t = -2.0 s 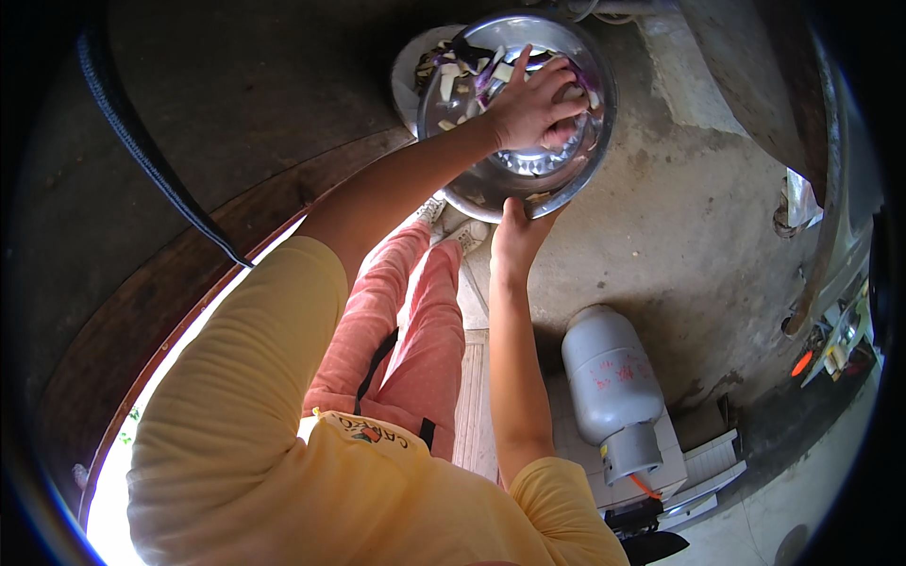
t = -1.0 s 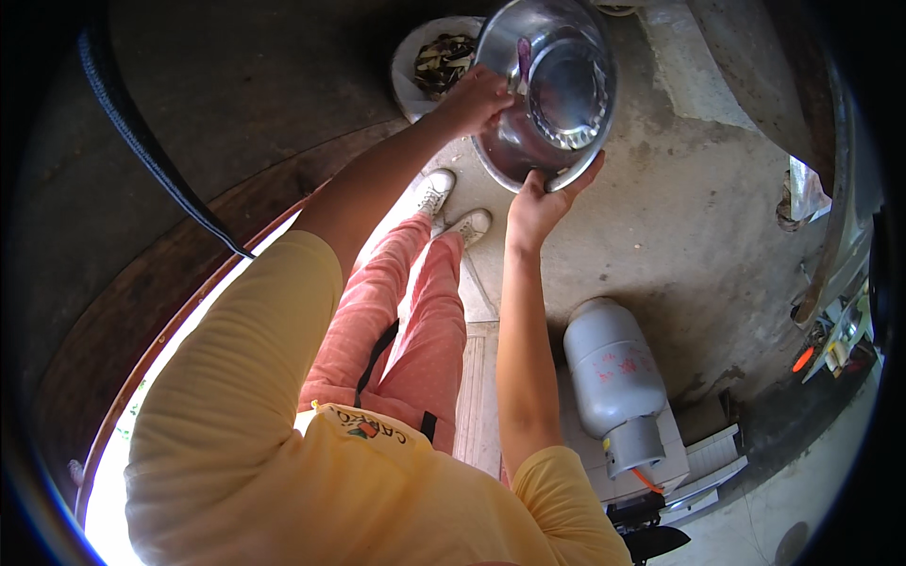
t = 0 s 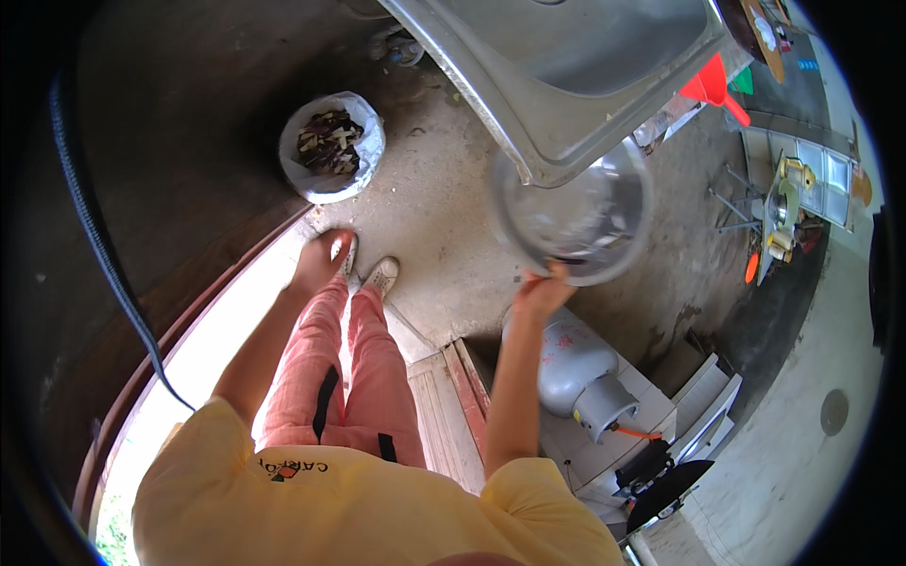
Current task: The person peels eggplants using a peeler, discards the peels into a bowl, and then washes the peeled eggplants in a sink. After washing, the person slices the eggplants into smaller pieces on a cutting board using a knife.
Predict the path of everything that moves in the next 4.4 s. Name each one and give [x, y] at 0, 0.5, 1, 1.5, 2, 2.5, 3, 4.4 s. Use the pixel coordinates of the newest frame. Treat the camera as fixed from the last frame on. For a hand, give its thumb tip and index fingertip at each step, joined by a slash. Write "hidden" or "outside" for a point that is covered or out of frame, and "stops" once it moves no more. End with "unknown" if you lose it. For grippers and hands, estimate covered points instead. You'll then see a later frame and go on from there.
shiny steel bowl: [573, 207] [679, 70] [741, 117] [741, 117] [741, 117] [741, 117] hidden hidden
red long-handled dustpan: hidden [306, 393] [303, 403] [254, 437] [214, 440] [211, 373] [177, 341] [39, 258]
left hand: [347, 245]/[348, 235] [299, 473]/[287, 474] [324, 509]/[313, 499] [263, 505]/[261, 499] [212, 507]/[207, 492] [196, 530]/[187, 524] [143, 473]/[136, 463] unknown
right hand: [551, 260]/[562, 248] [702, 87]/[677, 71] [567, 294]/[562, 282] [313, 451]/[298, 435] [195, 463]/[202, 465] [159, 349]/[160, 348] [158, 299]/[158, 295] unknown

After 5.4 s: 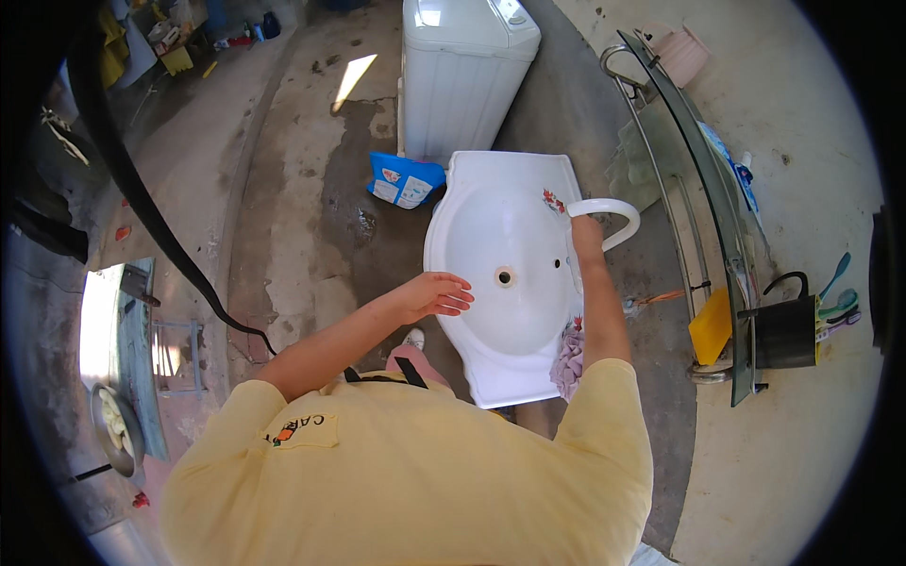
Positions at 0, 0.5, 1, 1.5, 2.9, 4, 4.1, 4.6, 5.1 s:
large metal basin: [118, 430] [118, 430] [118, 430] [118, 430] [118, 430] [142, 418] [146, 400] [231, 312] [470, 244]
peeled eggplant: hidden hidden hidden hidden hidden [144, 389] [153, 358] [273, 244] [491, 214]
peeled eggplant: hidden hidden hidden hidden hidden [162, 432] [165, 408] [238, 294] [434, 232]
peeled eggplant: hidden hidden hidden hidden hidden [175, 442] [179, 424] [243, 327] [424, 262]
peeled eggplant: hidden hidden hidden hidden hidden [189, 450] [193, 439] [246, 359] [416, 293]
peeled eggplant: hidden hidden hidden hidden hidden [182, 425] [191, 413] [271, 342] [454, 285]
peeled eggplant: hidden hidden hidden hidden hidden [192, 409] [206, 406] [302, 367] [482, 314]
peeled eggplant: hidden hidden hidden hidden hidden [172, 392] [186, 378] [303, 316] [499, 272]
peeled eggplant: hidden hidden hidden hidden hidden [158, 375] [172, 354] [309, 277] [517, 244]
peeled eggplant: hidden hidden hidden hidden hidden [161, 397] [172, 376] [282, 286] [485, 243]
peeled eggplant: hidden hidden hidden hidden hidden [176, 378] [193, 367] [325, 326] [520, 287]
left hand: [461, 286]/[467, 288] [513, 219]/[514, 244] [548, 227]/[556, 237] [555, 241]/[559, 253] [148, 395]/[168, 399] [181, 465]/[182, 460] [182, 452]/[181, 442] [221, 350]/[225, 339] [391, 274]/[396, 261]
right hand: [576, 216]/[578, 217] [540, 233]/[533, 233] [547, 225]/[548, 237] [549, 229]/[542, 242] [529, 253]/[541, 233] [347, 350]/[342, 315] [304, 361]/[316, 332] [443, 373]/[470, 362] [582, 271]/[594, 285]

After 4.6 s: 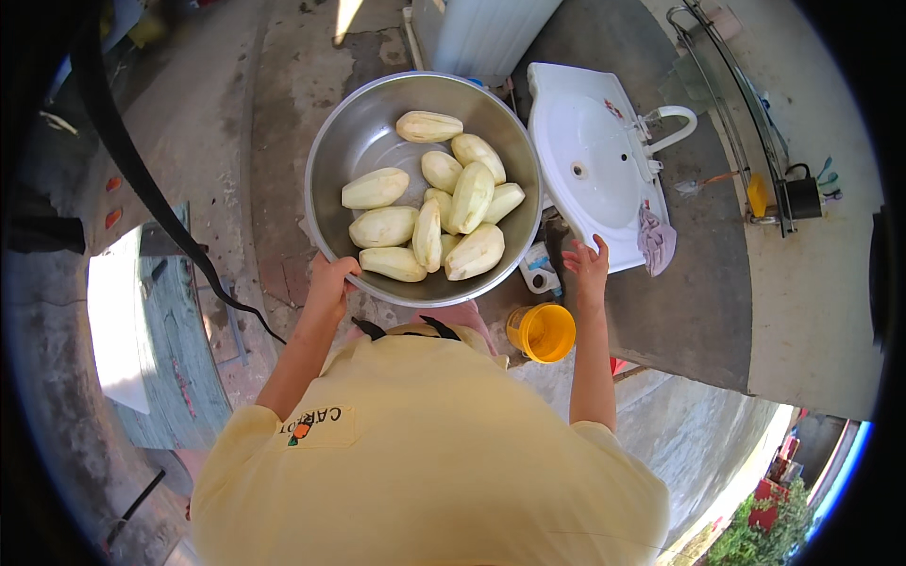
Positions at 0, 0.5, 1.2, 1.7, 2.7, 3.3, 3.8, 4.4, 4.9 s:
large metal basin: [423, 190] [588, 137] [589, 132] [596, 128] stops
peeled eggplant: [429, 126] [590, 114] [590, 110] [582, 95] [585, 103] [578, 100] [584, 105] [566, 105] [572, 100]
peeled eggplant: [375, 188] [550, 125] [553, 122] [552, 115] [560, 107] [556, 115] [555, 118] [555, 126] [556, 114]
peeled eggplant: [384, 226] [546, 150] [549, 143] [551, 138] [554, 139] hidden hidden hidden hidden
peeled eggplant: [392, 263] [545, 176] [548, 164] [554, 161] hidden hidden hidden hidden hidden
peeled eggplant: [428, 235] [571, 170] [571, 163] [577, 159] hidden [586, 178] [589, 181] stops
peeled eggplant: [474, 252] [595, 194] [594, 186] [601, 185] [614, 168] [625, 163] [627, 165] hidden hidden
peeled eggplant: [471, 197] [602, 160] [600, 157] [591, 149] [598, 120] [580, 118] [573, 144] [574, 151] [568, 142]
peeled eggplant: [480, 156] [611, 139] [610, 139] [587, 121] [614, 123] hidden hidden [604, 129] [598, 116]
peeled eggplant: [442, 170] [588, 136] [589, 135] [577, 119] [581, 119] [572, 115] [575, 120] stops
peeled eggplant: [503, 202] [618, 172] [617, 169] [603, 166] [618, 149] [623, 145] [623, 145] hidden hidden
left hand: [355, 261]/[355, 248] [526, 159]/[522, 150] [530, 147]/[527, 142] [542, 145]/[538, 140] [548, 148]/[542, 137] stops
right hand: [582, 243]/[593, 235] [634, 168]/[642, 179] [638, 127]/[639, 122] [588, 119]/[589, 130] [554, 155]/[552, 122] [578, 121]/[589, 114] [571, 118]/[578, 114] [593, 147]/[606, 153] [599, 150]/[603, 165]

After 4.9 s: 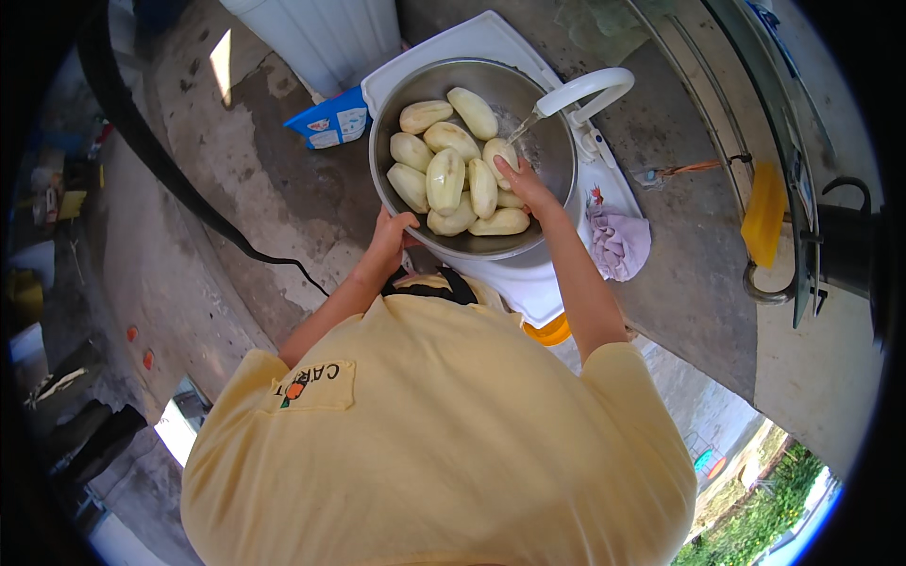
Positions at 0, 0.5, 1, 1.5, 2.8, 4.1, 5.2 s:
large metal basin: [473, 158] [475, 160] [467, 154] [444, 157] [455, 159] [441, 172] [389, 173]
peeled eggplant: [425, 115] [433, 111] [408, 117] [397, 114] hidden hidden hidden
peeled eggplant: [500, 222] [498, 210] [506, 201] hidden hidden hidden hidden
peeled eggplant: [444, 180] [417, 155] [400, 157] [374, 158] hidden hidden hidden
left hand: [415, 219]/[412, 196] [415, 217]/[418, 196] [410, 221]/[412, 203] [381, 227]/[388, 216] [401, 216]/[395, 196] [365, 173]/[362, 173] [307, 169]/[306, 182]
right hand: [497, 157]/[521, 155] [504, 102]/[515, 109] [499, 147]/[525, 125] [406, 219]/[417, 153] [467, 129]/[492, 112] [442, 144]/[449, 115] [383, 140]/[388, 108]

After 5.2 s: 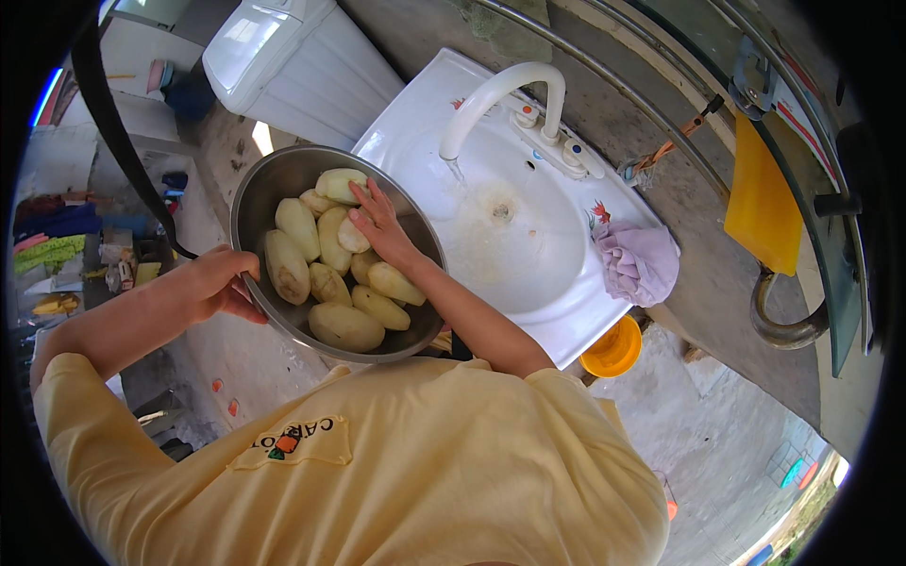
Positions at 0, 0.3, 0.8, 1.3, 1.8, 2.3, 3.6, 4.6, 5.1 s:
large metal basin: [337, 255] [382, 237] [345, 275] [416, 250] [455, 234] [451, 232] [466, 219] [421, 216] [412, 243]
left hand: [258, 272]/[274, 276] [296, 252]/[311, 253] [268, 282]/[284, 291] [332, 286]/[343, 269] [388, 292]/[397, 274] [389, 284]/[399, 263] [410, 275]/[409, 248] [339, 227]/[348, 221] [364, 307]/[369, 288]
right hand: [352, 216]/[356, 184] [400, 196]/[405, 164] [361, 229]/[364, 198] [469, 171]/[470, 160] [498, 164]/[511, 157] [480, 214]/[494, 189] [492, 169]/[516, 151] [503, 154]/[495, 129] [466, 179]/[470, 157]

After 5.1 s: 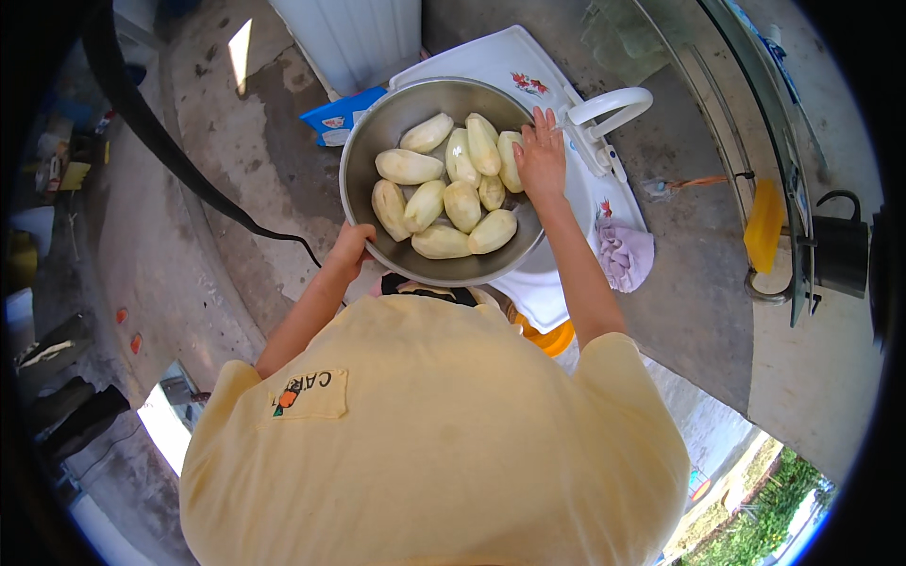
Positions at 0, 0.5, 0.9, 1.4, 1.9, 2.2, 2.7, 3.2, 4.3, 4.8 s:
large metal basin: [444, 181] [471, 175] [486, 173] [482, 174] [433, 155] [434, 155] [443, 164] [440, 163] [458, 162] [483, 167]
left hand: [374, 232]/[377, 215] [415, 222]/[400, 191] [431, 210]/[417, 181] [411, 224]/[414, 201] [381, 226]/[384, 219] [379, 227]/[380, 216] [380, 231]/[382, 214] [380, 230]/[381, 211] [397, 218]/[391, 196] [424, 211]/[411, 178]
right hand: [519, 142]/[530, 126] [492, 150]/[511, 135] [465, 153]/[487, 136] [528, 196]/[549, 190] [459, 182]/[472, 172] [461, 159]/[471, 151] [491, 159]/[494, 145] [485, 154]/[489, 143] [481, 230]/[474, 188] [518, 146]/[540, 127]

